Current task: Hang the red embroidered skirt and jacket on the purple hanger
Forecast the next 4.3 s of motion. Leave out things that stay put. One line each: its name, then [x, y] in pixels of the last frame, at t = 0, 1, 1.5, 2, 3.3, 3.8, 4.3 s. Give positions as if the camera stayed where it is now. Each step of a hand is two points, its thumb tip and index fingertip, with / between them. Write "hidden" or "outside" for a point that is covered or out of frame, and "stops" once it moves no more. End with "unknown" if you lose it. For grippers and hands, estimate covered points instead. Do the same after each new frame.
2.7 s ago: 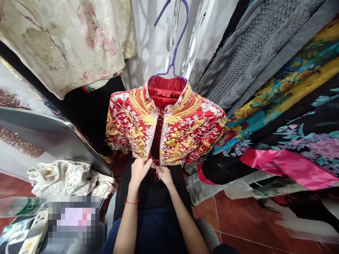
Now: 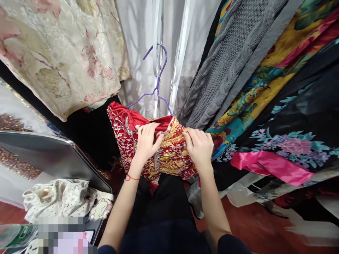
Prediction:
red and gold embroidered jacket: [171, 150] [202, 188] [194, 237] hidden outside [143, 168] [60, 133]
left hand: [162, 134]/[161, 125] [223, 221]/[209, 191] [189, 223]/[191, 224] unknown
right hand: [184, 133]/[184, 132] [219, 208]/[214, 207] [215, 182]/[210, 177] [172, 173]/[169, 153] [173, 208]/[165, 188] [147, 140]/[149, 135] [88, 133]/[83, 126]

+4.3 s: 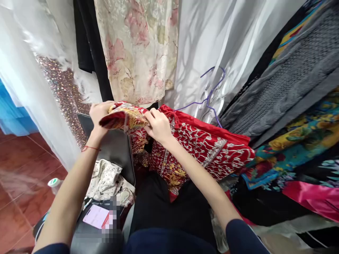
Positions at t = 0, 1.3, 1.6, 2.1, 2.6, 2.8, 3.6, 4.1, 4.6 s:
red and gold embroidered jacket: [127, 120] [90, 125] [96, 129] stops
red embroidered skirt: [196, 150] [196, 150] [200, 145] [198, 148] [198, 147] [199, 149] [206, 145] stops
right hand: [145, 123]/[142, 118] [119, 129]/[114, 117] [158, 119]/[155, 119] [164, 127]/[167, 125] [171, 149]/[172, 155] [175, 158]/[178, 164] [187, 142]/[182, 143] [262, 165]/[250, 178] [181, 137]/[181, 136]

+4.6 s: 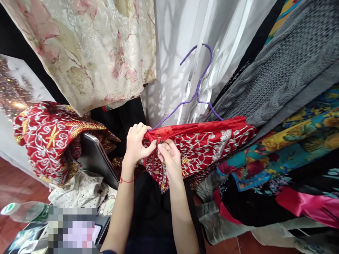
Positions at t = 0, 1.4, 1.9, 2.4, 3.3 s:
left hand: [155, 139]/[152, 132] [158, 141]/[154, 133] [164, 144]/[162, 133] [163, 137]/[160, 139] [158, 134]/[155, 134]
right hand: [160, 145]/[162, 141] [162, 142]/[164, 145] [159, 147]/[159, 153] [155, 147]/[153, 152] [176, 159]/[173, 165]

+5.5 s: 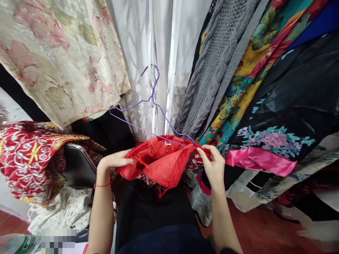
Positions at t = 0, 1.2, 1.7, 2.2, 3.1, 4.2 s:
red embroidered skirt: [162, 162] [150, 182] [138, 153] [116, 152] [7, 182] [12, 181]
right hand: [199, 149]/[199, 149] [163, 207]/[167, 189] [130, 192]/[133, 177] unknown

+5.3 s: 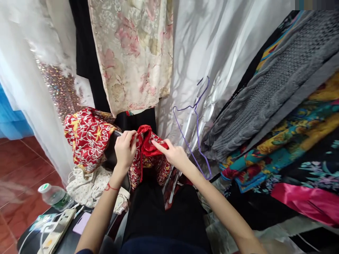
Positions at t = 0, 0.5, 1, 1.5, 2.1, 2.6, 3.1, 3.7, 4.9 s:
red embroidered skirt: [148, 157] [165, 157] [172, 162] [178, 169] [194, 165] [193, 165] [191, 160] [187, 159] [180, 150]
left hand: [135, 135]/[137, 134] [150, 132]/[153, 134] [153, 143]/[152, 147] [164, 136]/[166, 138] [180, 126]/[174, 134] [171, 130]/[170, 138] [172, 138]/[171, 146] [171, 139]/[171, 146] unknown
right hand: [168, 149]/[154, 141] [190, 161]/[183, 159] [205, 168]/[202, 171] [223, 175]/[215, 175] [248, 177]/[238, 174] [241, 177]/[232, 174] [234, 152]/[229, 150] [203, 128]/[201, 131] [212, 132]/[209, 133]

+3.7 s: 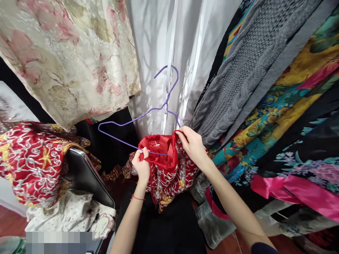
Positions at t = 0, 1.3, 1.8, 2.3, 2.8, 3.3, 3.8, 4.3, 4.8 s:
red embroidered skirt: [165, 169] [156, 160] [153, 161] [151, 162] [153, 164] [153, 160] [148, 158] [150, 157] [147, 157]
right hand: [176, 132]/[176, 135] [188, 133]/[186, 134] [185, 135]/[183, 136] [189, 136]/[186, 136] [190, 139]/[188, 136] [185, 137]/[183, 135] [180, 137]/[181, 135] [177, 136]/[177, 135] [178, 141]/[177, 141]

